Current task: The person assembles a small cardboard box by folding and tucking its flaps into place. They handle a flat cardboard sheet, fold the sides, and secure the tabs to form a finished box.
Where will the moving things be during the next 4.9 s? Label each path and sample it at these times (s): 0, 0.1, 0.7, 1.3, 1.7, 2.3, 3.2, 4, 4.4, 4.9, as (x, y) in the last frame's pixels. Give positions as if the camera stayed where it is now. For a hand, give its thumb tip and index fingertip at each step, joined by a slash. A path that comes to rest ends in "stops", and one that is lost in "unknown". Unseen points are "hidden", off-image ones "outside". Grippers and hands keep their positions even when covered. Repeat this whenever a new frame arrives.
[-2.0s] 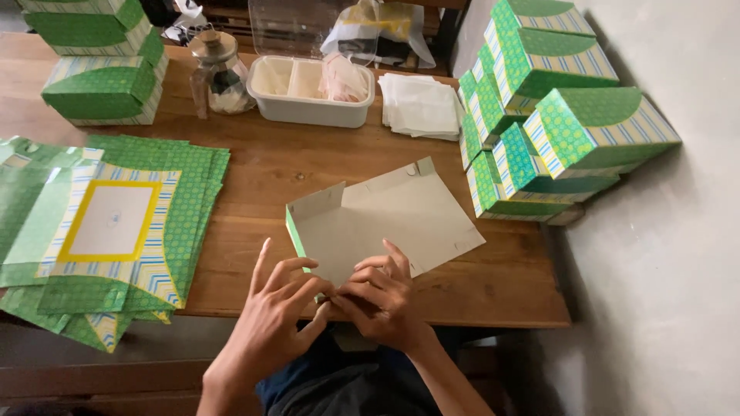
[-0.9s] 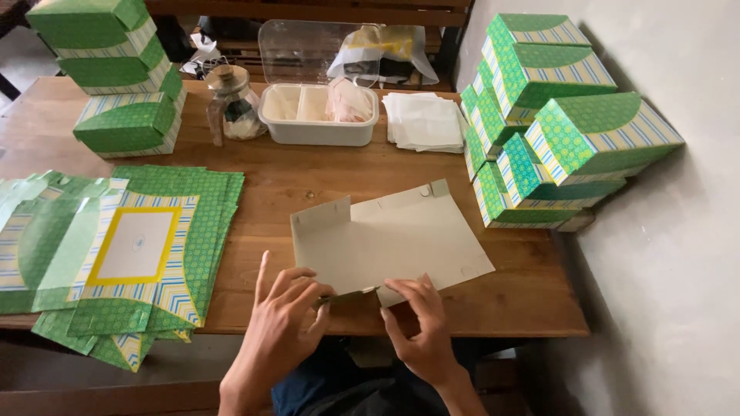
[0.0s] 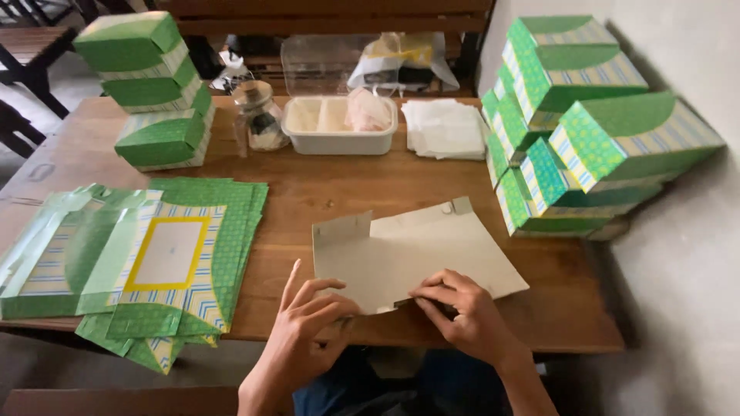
green patterned cardboard box with plain white interior: (410, 254) (411, 250) (404, 245) (393, 241) (387, 231) (372, 248) stops
left hand: (353, 319)/(358, 318) (361, 323)/(364, 313) (367, 304)/(373, 307) (372, 305)/(380, 307) (377, 299)/(381, 301) (378, 299)/(381, 303) (377, 305)/(381, 309) (376, 311)/(382, 315) (376, 308)/(381, 311) (381, 306)/(377, 311)
right hand: (419, 300)/(409, 296) (416, 296)/(405, 290) (426, 281)/(415, 281) (420, 279)/(420, 279) (397, 276)/(393, 283) (386, 285)/(392, 291) (382, 288)/(389, 297) (387, 289)/(392, 296) (382, 290)/(388, 295) (381, 296)/(386, 297)

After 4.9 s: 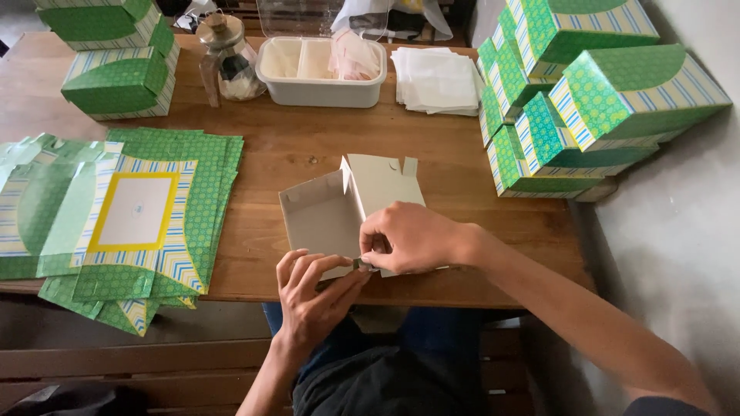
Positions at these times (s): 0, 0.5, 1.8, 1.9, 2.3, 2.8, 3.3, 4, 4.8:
green patterned cardboard box with plain white interior: (354, 213) (352, 211) (363, 210) (363, 210) (365, 211) (367, 212) (346, 214) (352, 202) (369, 181)
left hand: (367, 270)/(363, 275) (365, 269)/(360, 273) (357, 268)/(355, 268) (357, 267)/(355, 267) (359, 269)/(356, 266) (366, 270)/(355, 259) (389, 302)/(380, 270) (426, 241)/(404, 194) (361, 250)/(381, 226)
right hand: (366, 259)/(372, 261) (367, 265)/(373, 269) (368, 266)/(371, 264) (369, 264)/(373, 263) (368, 264)/(376, 266) (367, 262)/(372, 261) (411, 221)/(386, 210) (399, 292)/(403, 241) (429, 244)/(439, 195)

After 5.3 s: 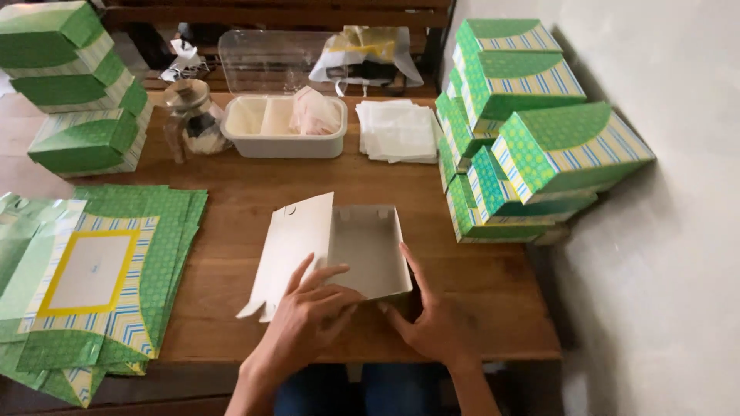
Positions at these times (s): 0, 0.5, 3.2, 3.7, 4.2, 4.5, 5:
green patterned cardboard box with plain white interior: (335, 254) (324, 261) (334, 275) (353, 294) (354, 240) (348, 247) (340, 243)
right hand: (385, 307)/(403, 245) (372, 314)/(398, 243) (402, 295)/(399, 270) (421, 325)/(423, 310) (411, 271)/(410, 253) (405, 278)/(404, 272) (401, 280)/(415, 286)

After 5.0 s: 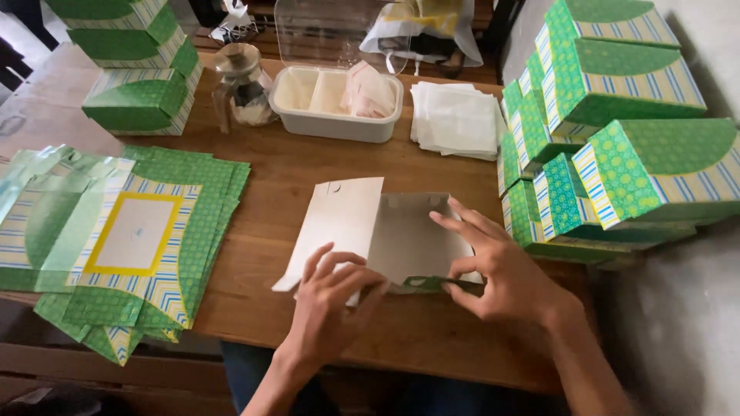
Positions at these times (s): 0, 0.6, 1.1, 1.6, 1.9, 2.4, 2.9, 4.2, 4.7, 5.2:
green patterned cardboard box with plain white interior: (384, 237) (391, 224) (410, 199) (429, 192) (413, 197) stops
left hand: (386, 282)/(380, 288) (368, 248)/(370, 246) (412, 231)/(414, 227) (427, 243)/(430, 235) (413, 239)/(422, 236) (413, 235)/(420, 227) (417, 239)/(423, 230) (417, 240)/(423, 229) (421, 254)/(428, 236) (418, 256)/(424, 236)
right hand: (444, 285)/(459, 294) (459, 281)/(456, 284) (444, 256)/(442, 250) (424, 251)/(427, 249) (423, 255)/(425, 258) (426, 241)/(427, 257) (431, 239)/(428, 253) (431, 242)/(433, 242) stops

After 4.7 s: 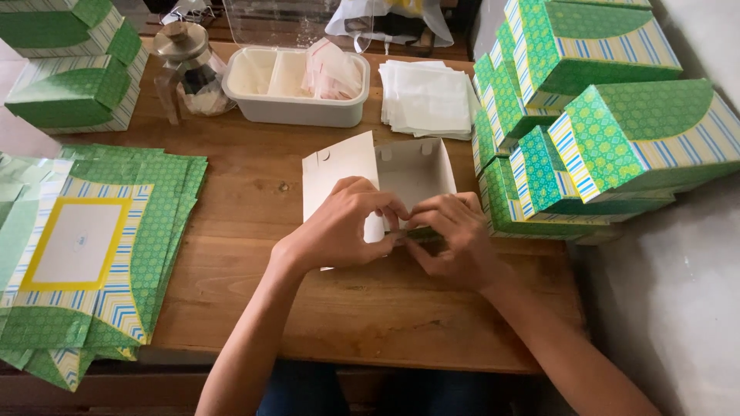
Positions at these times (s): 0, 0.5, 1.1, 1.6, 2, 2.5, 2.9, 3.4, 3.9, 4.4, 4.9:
green patterned cardboard box with plain white interior: (379, 185) (383, 184) (384, 182) (388, 186) (401, 216) (365, 239) (367, 225) (379, 223) (375, 211) (378, 211) (365, 209)
left hand: (395, 244)/(401, 224) (392, 246)/(397, 225) (396, 246)/(401, 228) (388, 241)/(403, 227) (352, 213)/(352, 204) (323, 191)/(297, 176) (313, 168)/(298, 137) (374, 189)/(362, 144) (416, 230)/(386, 189) (426, 233)/(375, 179) (423, 237)/(367, 160)
right hand: (403, 234)/(407, 227) (408, 236)/(408, 230) (406, 236)/(409, 234) (435, 209)/(429, 206) (464, 177)/(459, 162) (435, 198)/(447, 170) (426, 198)/(426, 176) (432, 197)/(433, 184) (430, 205)/(430, 192) (432, 204)/(430, 203) (431, 208)/(422, 199)

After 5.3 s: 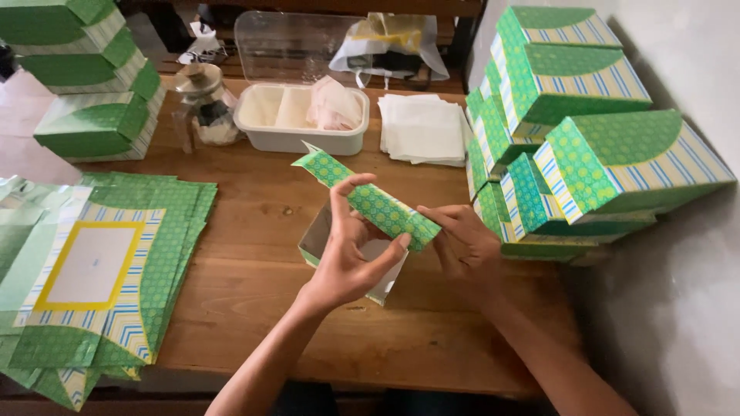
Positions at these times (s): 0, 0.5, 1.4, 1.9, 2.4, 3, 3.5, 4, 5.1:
green patterned cardboard box with plain white interior: (365, 225) (355, 221) (368, 212) (369, 208) (363, 213) stops
left hand: (405, 243)/(370, 179) (422, 253)/(401, 232) (397, 226)/(393, 215) (404, 227)/(408, 219) (415, 234)/(419, 224) (416, 229)/(416, 222) (414, 232)/(414, 226) (407, 234)/(407, 227) (412, 235)/(413, 228)
right hand: (436, 225)/(420, 209) (421, 237)/(412, 218) (437, 225)/(426, 211) (435, 225)/(434, 221) (428, 231)/(426, 223) (436, 227)/(434, 223) (434, 226)/(431, 225) (430, 234)/(429, 229) (429, 232)/(430, 227)

